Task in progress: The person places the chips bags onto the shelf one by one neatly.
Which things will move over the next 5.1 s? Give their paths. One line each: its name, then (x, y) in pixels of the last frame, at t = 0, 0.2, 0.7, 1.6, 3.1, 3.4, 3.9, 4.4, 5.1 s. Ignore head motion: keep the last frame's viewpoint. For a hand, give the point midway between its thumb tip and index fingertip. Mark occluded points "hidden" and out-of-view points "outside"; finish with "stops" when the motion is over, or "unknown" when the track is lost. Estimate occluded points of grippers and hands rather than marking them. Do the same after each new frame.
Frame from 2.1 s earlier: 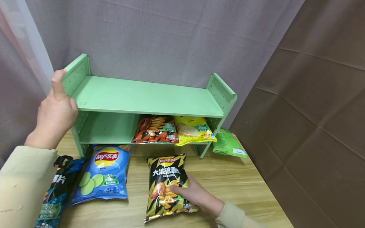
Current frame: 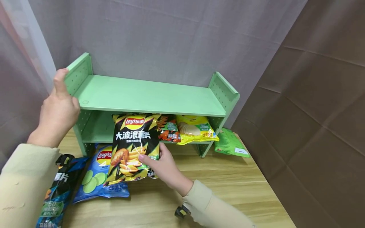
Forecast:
black and yellow chips bag: (135, 148) (129, 143) (119, 137) (115, 135) (112, 127) stops
right hand: (151, 149) (146, 142) (140, 136) (135, 144) (125, 138) (123, 139) (135, 153) (168, 164) (215, 160)

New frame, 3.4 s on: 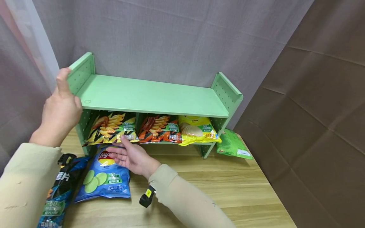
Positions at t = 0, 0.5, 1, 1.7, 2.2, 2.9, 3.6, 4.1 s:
green chips bag: (233, 144) (233, 144) (233, 144) (233, 144) (234, 143) (233, 144) (233, 157) (230, 159)
right hand: (124, 139) (136, 153) (169, 165) (217, 162) (227, 148) (231, 146) (235, 161) (238, 167)

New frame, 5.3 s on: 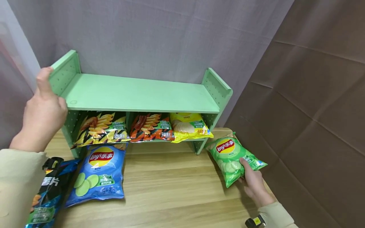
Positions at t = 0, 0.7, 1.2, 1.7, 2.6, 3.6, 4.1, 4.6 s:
green chips bag: (234, 160) (232, 162) (229, 168) (230, 169) (229, 168) (229, 169) (233, 172) (240, 158)
right hand: (246, 158) (256, 164) (256, 158) (247, 158) (239, 164) (238, 165) (243, 165) (253, 154)

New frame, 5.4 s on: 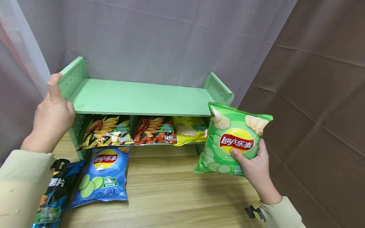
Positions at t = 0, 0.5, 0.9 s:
green chips bag: (233, 142) (215, 115) hidden
right hand: (245, 143) (228, 115) unknown

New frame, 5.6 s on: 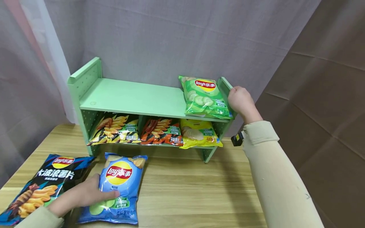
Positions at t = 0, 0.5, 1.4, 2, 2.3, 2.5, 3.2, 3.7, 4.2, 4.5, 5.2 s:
blue lime chips bag: (116, 189) (115, 189) (122, 195) (131, 198) (133, 196) (135, 191) (137, 158) (136, 126) (129, 101) (129, 91) (136, 97)
left hand: (115, 183) (114, 182) (123, 185) (135, 188) (136, 186) (137, 181) (133, 148) (129, 119) (123, 96) (123, 88) (134, 88)

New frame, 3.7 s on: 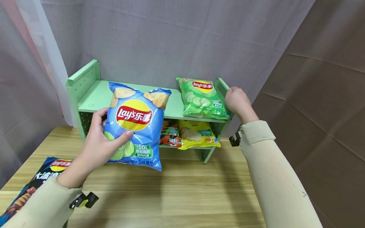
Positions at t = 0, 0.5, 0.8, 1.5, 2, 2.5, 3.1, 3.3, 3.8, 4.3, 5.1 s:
blue lime chips bag: (135, 127) (128, 103) (127, 93) (134, 98) (136, 98) (143, 96) (159, 94) stops
left hand: (128, 120) (121, 98) (122, 90) (132, 90) (142, 109) (146, 107) (158, 105) (162, 104) (159, 103) (152, 111) (123, 147)

